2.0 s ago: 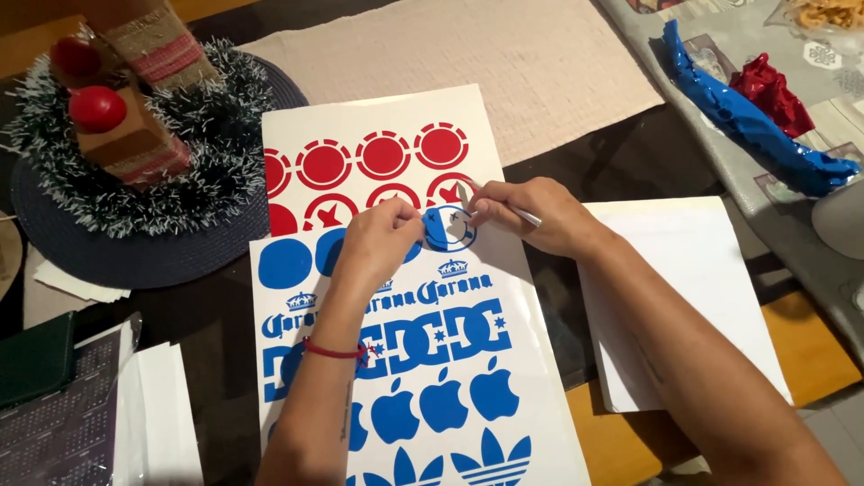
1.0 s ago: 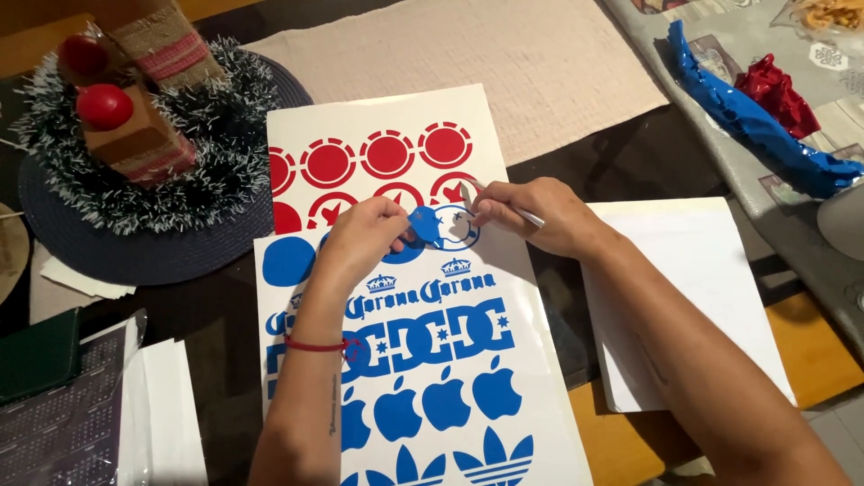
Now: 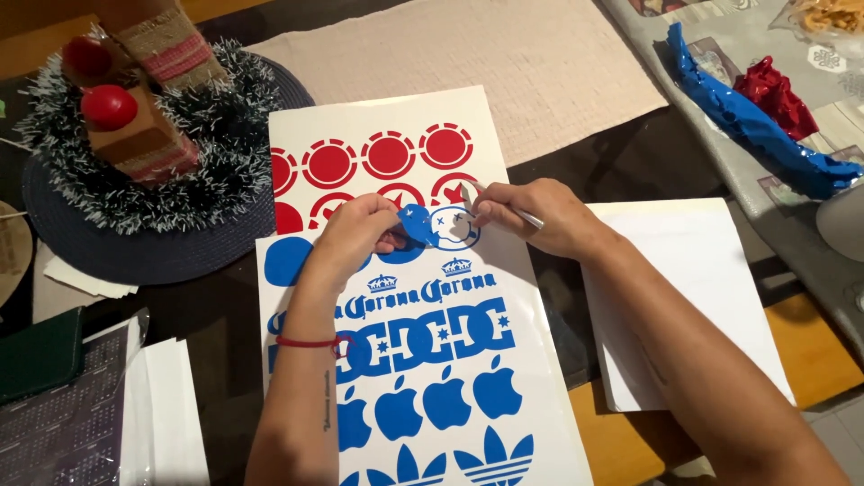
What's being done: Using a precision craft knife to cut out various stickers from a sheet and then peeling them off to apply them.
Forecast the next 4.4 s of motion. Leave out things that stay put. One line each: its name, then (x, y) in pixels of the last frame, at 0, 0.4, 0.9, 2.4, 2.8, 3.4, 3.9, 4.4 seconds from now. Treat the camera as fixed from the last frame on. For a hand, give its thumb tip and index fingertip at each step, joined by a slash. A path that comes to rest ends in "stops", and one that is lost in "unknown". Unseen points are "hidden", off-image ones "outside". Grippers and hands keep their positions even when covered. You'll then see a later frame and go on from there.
silver craft knife: (508, 207) (508, 207) (511, 208) (456, 239) (479, 263) stops
round blue smiley sticker: (416, 224) (415, 224) (403, 213) (390, 156) (450, 194) stops
left hand: (396, 216)/(407, 218) (393, 212)/(405, 214) (380, 200)/(394, 203) (360, 160)/(378, 147) (420, 188)/(438, 181) (427, 189)/(449, 191) (439, 192)/(449, 193) (432, 187)/(442, 187)
right hand: (475, 206)/(474, 215) (474, 205)/(474, 216) (472, 208)/(472, 217) (494, 215)/(470, 211) (479, 189)/(463, 183) (469, 194)/(464, 193) (467, 201)/(461, 200) (470, 194)/(462, 196)

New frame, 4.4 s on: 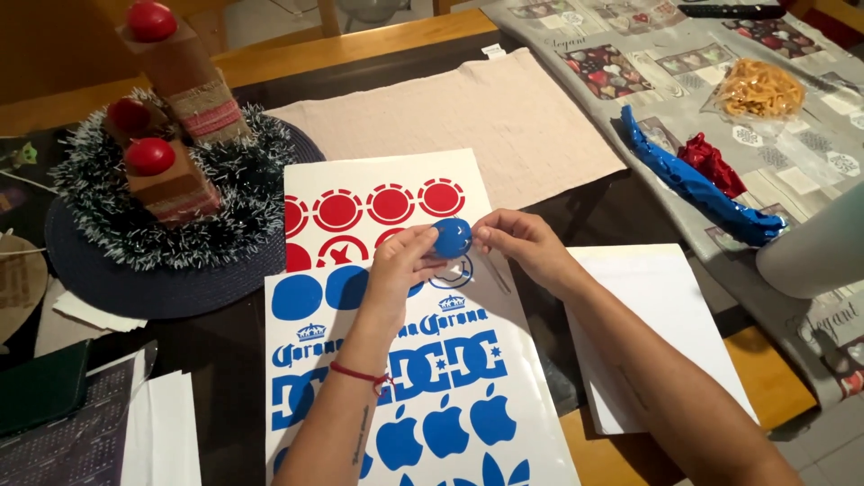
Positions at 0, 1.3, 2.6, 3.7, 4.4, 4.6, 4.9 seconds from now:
round blue smiley sticker: (452, 238) (468, 266) (477, 259) (486, 224) (488, 244) (483, 246) (471, 247)
left hand: (434, 227)/(441, 229) (455, 245)/(470, 253) (464, 249)/(481, 263) (439, 227)/(443, 234) (441, 226)/(460, 230) (466, 239)/(465, 233) (456, 236)/(468, 235)
right hand: (467, 232)/(460, 235) (472, 247)/(464, 240) (480, 243)/(473, 237) (496, 214)/(492, 209) (500, 224)/(500, 231) (493, 233)/(498, 235) (486, 242)/(490, 240)

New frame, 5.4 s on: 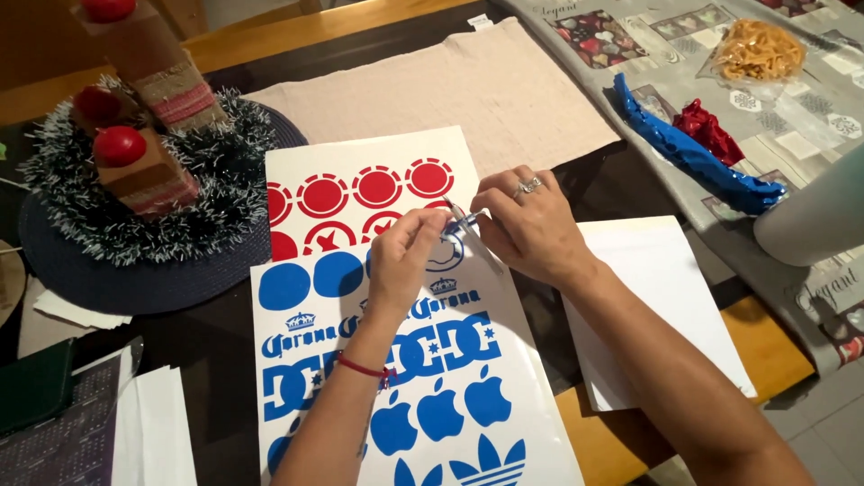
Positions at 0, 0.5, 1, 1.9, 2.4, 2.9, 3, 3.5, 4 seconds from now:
round blue smiley sticker: (459, 225) (458, 220) (463, 153) (533, 147) (542, 189) (480, 274) (474, 289) (469, 334) (417, 328)
left hand: (439, 211)/(451, 216) (444, 216)/(438, 201) (410, 231)/(406, 215) (394, 228)/(392, 218) (383, 276)/(391, 260) (400, 321)/(401, 304) (401, 322)/(402, 306) (429, 343)/(421, 326) (423, 340)/(418, 333)
right hand: (479, 217)/(476, 213) (474, 218)/(469, 211) (471, 247)/(473, 166) (507, 255)/(547, 166) (526, 271)/(562, 199) (505, 258)/(497, 251) (496, 272)/(489, 268) (488, 332)/(482, 328) (440, 346)/(422, 341)

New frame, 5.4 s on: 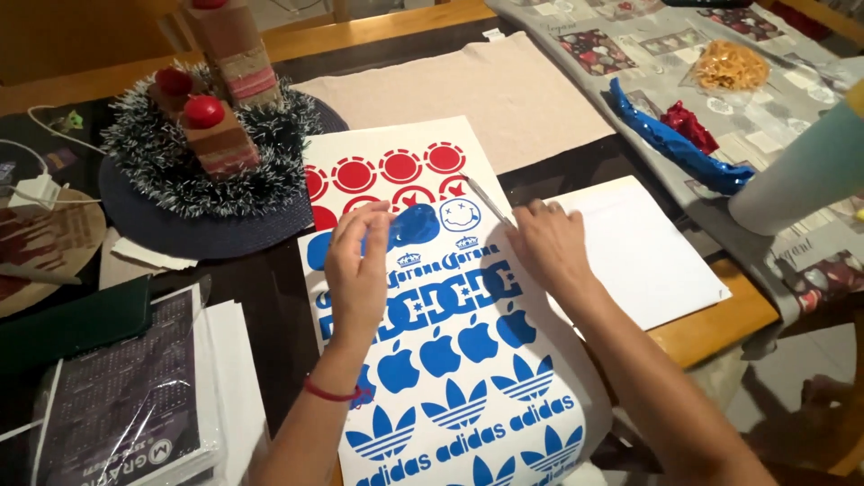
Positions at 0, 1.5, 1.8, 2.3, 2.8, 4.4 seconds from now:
round blue smiley sticker: (414, 225) (437, 257) (457, 266) (498, 265) (507, 284) (732, 444)
left hand: (381, 210)/(397, 215) (393, 213)/(420, 246) (420, 215)/(442, 247) (465, 212)/(481, 252) (476, 227)/(490, 260) (701, 379)/(708, 419)
right hand: (505, 232)/(511, 223) (485, 258)/(469, 234) (487, 267)/(470, 241) (502, 319)/(491, 291) (509, 366)/(493, 350) (627, 368)/(652, 310)

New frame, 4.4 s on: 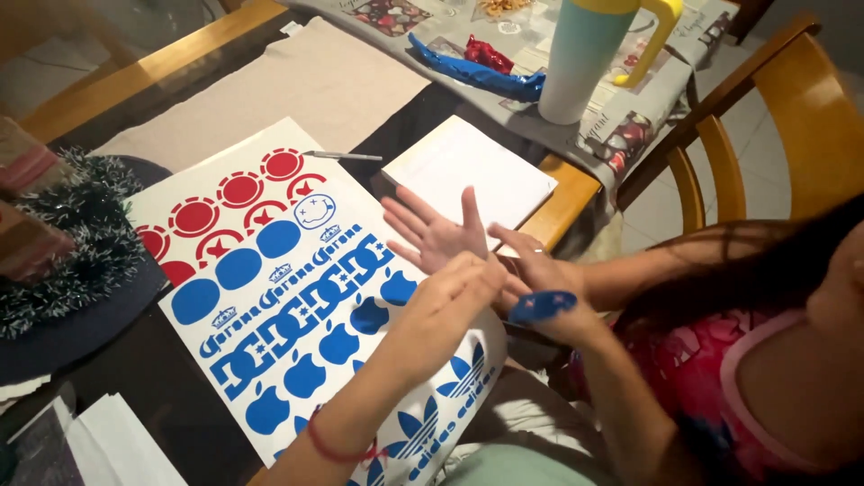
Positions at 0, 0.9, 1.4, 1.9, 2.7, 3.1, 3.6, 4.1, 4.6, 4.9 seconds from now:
round blue smiley sticker: (543, 306) (549, 308) (511, 310) (518, 236) (544, 201) (541, 227) (501, 226) (508, 221) (536, 238) (526, 230)
left hand: (498, 268)/(530, 295) (501, 324)/(499, 261) (441, 294)/(462, 268) (428, 257)/(460, 217) (418, 299)/(384, 263) (405, 310)/(370, 276) stops
right hand: (500, 284)/(501, 227) (571, 302)/(565, 299) (526, 297)/(529, 304) (540, 231)/(543, 231) (566, 197)/(565, 197) (559, 217)/(557, 216) (503, 207)/(510, 215) (510, 206)/(515, 211) (525, 224)/(516, 225) (516, 214)/(507, 216)

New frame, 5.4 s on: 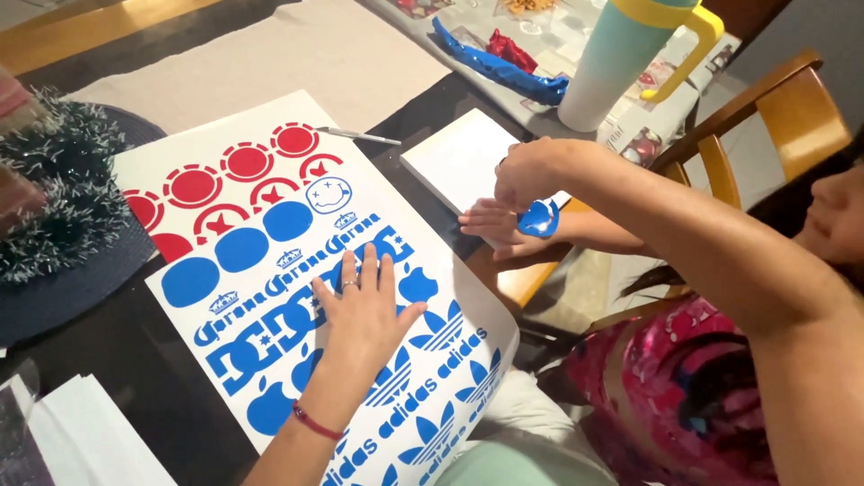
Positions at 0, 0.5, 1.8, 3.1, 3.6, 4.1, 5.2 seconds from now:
silver craft knife: (359, 135) (359, 135) (353, 125) (349, 191) (343, 207) (344, 209) (350, 212)
round blue smiley sticker: (537, 219) (535, 223) (563, 215) hidden hidden hidden hidden
left hand: (421, 302)/(384, 260) (423, 304)/(384, 262) (307, 250)/(266, 221) (325, 265)/(280, 236) (326, 266)/(285, 237) (325, 265)/(293, 240) (323, 265)/(296, 240)
right hand: (514, 202)/(506, 203) (514, 215)/(506, 205) (359, 133)/(366, 131) (341, 173)/(342, 203) (333, 193)/(337, 221) (332, 203)/(332, 220) (332, 209)/(331, 222)

